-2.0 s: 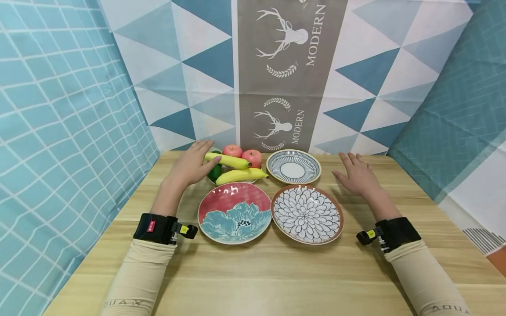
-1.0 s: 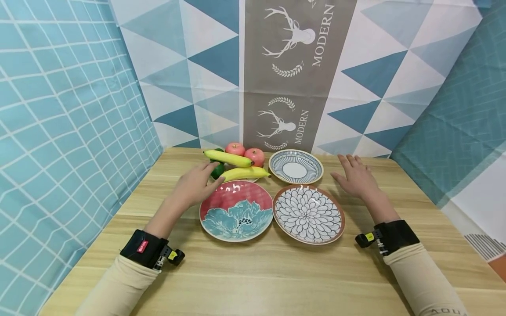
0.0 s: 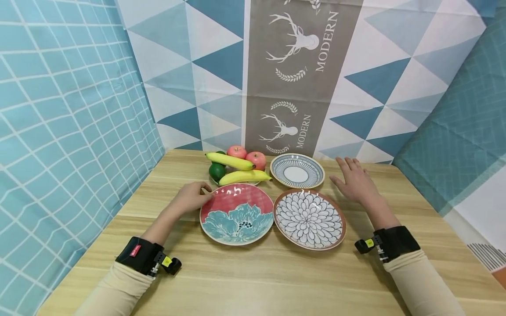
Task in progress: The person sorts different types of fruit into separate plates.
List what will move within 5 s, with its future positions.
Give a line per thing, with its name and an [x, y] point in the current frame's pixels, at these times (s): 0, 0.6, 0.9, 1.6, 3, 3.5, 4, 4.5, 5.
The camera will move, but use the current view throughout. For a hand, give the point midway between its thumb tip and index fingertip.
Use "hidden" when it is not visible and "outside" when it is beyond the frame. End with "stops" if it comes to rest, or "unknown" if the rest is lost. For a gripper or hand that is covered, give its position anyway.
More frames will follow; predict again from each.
right hand: [332, 167] [332, 161] [326, 157] [295, 146] [243, 146] [232, 149] [226, 156] [227, 161] [225, 164]

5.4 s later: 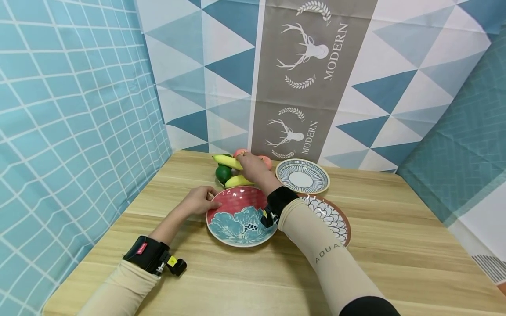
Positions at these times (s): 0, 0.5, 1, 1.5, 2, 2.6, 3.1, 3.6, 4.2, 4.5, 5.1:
yellow banana: [236, 163] [237, 163] [234, 159] [236, 164] [238, 184] [241, 212] [244, 221] stops
right hand: [230, 165] [231, 165] [229, 162] [236, 167] [239, 186] [242, 216] [243, 225] [243, 227] [240, 223] [241, 214] [246, 190]

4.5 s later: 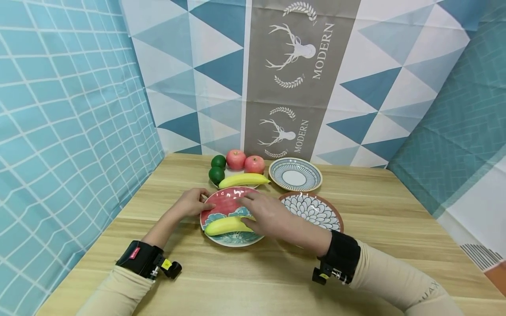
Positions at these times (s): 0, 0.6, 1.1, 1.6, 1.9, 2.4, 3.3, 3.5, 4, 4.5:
right hand: [233, 214] [238, 190] [239, 178] [235, 177] [234, 177] [234, 181] [234, 181] [234, 180] [237, 175] [236, 180]

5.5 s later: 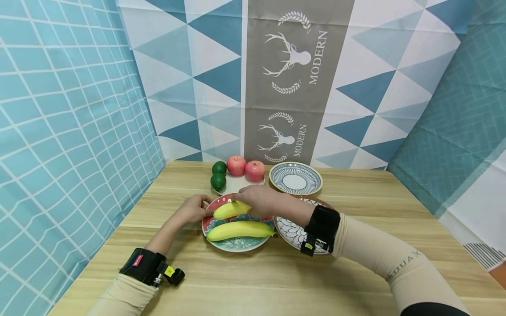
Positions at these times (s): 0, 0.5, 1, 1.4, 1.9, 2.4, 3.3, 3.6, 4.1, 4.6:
right hand: [235, 209] [233, 215] [231, 216] [229, 216] [229, 217] [236, 210] [276, 192] [293, 190] [311, 195] [319, 203]

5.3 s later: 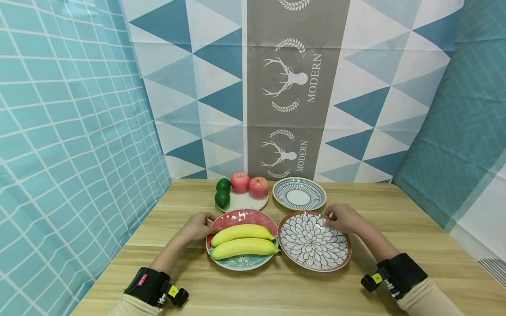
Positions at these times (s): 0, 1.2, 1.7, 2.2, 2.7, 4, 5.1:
left hand: [213, 228] [212, 220] [235, 198] [254, 188] [257, 186] [261, 178] [264, 188]

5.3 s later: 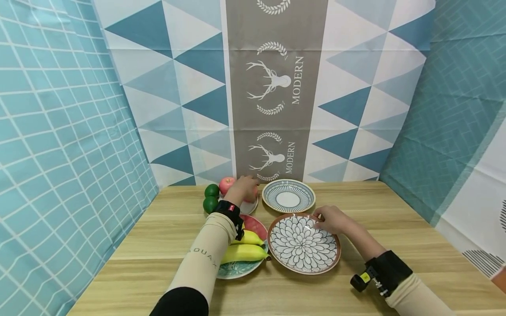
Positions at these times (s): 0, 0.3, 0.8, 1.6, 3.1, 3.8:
red apple: [251, 191] [250, 191] [250, 192] [251, 188] [277, 194] [293, 205]
left hand: [252, 192] [252, 192] [251, 192] [252, 190] [278, 197] [296, 209]

